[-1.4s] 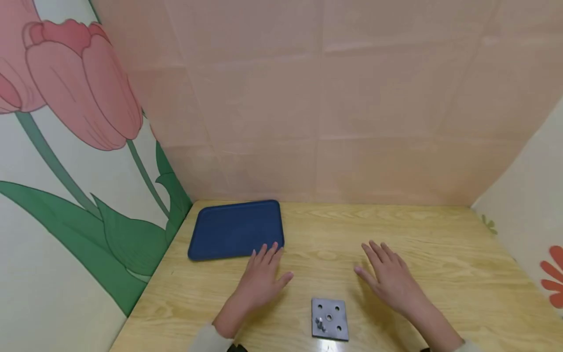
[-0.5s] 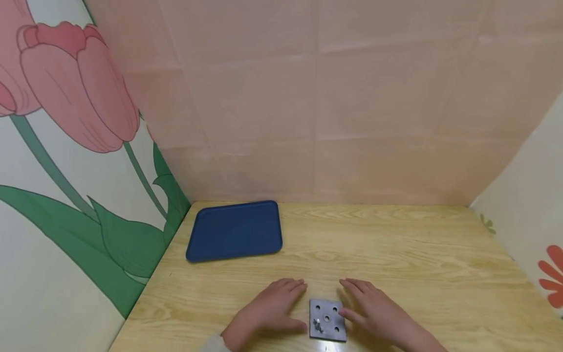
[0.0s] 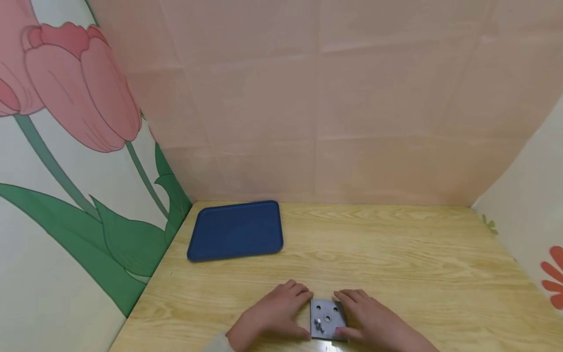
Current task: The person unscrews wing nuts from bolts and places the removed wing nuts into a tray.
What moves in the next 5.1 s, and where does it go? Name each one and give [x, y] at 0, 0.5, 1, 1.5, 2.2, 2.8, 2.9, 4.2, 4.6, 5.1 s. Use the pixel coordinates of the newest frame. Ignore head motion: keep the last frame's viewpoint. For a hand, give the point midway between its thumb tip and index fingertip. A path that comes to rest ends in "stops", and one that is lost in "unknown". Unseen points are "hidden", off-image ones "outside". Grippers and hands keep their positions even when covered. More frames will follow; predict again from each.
square metal plate with holes and a bolt: [328, 319] [328, 319] [326, 317] [325, 297] [323, 290] [321, 290] [320, 290] [318, 294] stops
small silver wing nut: [319, 326] [319, 325] [318, 323] [317, 303] [317, 296] [317, 297] [317, 297] [320, 303] stops
left hand: [323, 315] [327, 321] [325, 318] [324, 290] [324, 284] [325, 286] [325, 287] [326, 290] stops
right hand: [343, 313] [343, 322] [344, 317] [344, 299] [340, 292] [333, 291] [332, 292] [329, 305] stops

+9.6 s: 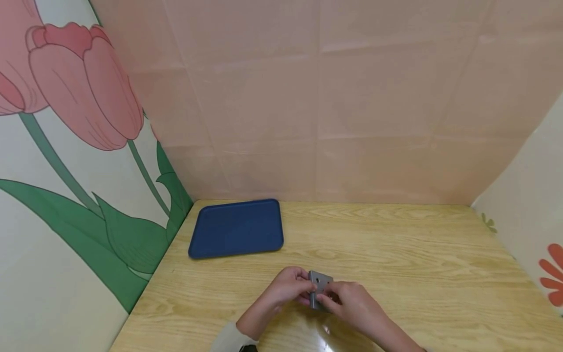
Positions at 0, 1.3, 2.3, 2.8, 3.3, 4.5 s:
square metal plate with holes and a bolt: [321, 290] [321, 291] [321, 291] [318, 291] [317, 290] [315, 276]
small silver wing nut: [321, 298] [320, 299] [321, 299] [320, 300] [319, 298] [317, 282]
left hand: [326, 288] [325, 287] [326, 288] [324, 288] [323, 286] [322, 272]
right hand: [331, 302] [331, 296] [332, 305] [329, 303] [327, 297] [325, 286]

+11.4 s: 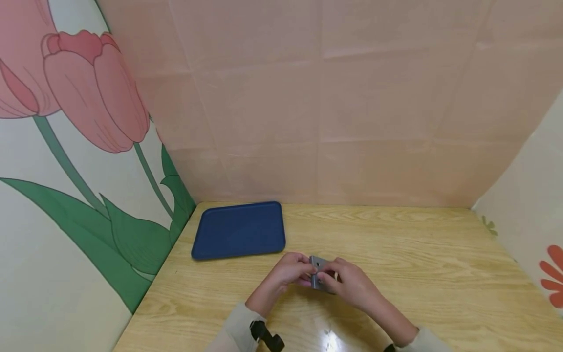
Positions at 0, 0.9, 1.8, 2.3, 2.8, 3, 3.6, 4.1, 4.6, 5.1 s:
right hand: [328, 277] [332, 283] [328, 278] [336, 280] [333, 284] [332, 285] [332, 279] [336, 281] [334, 287] [332, 284]

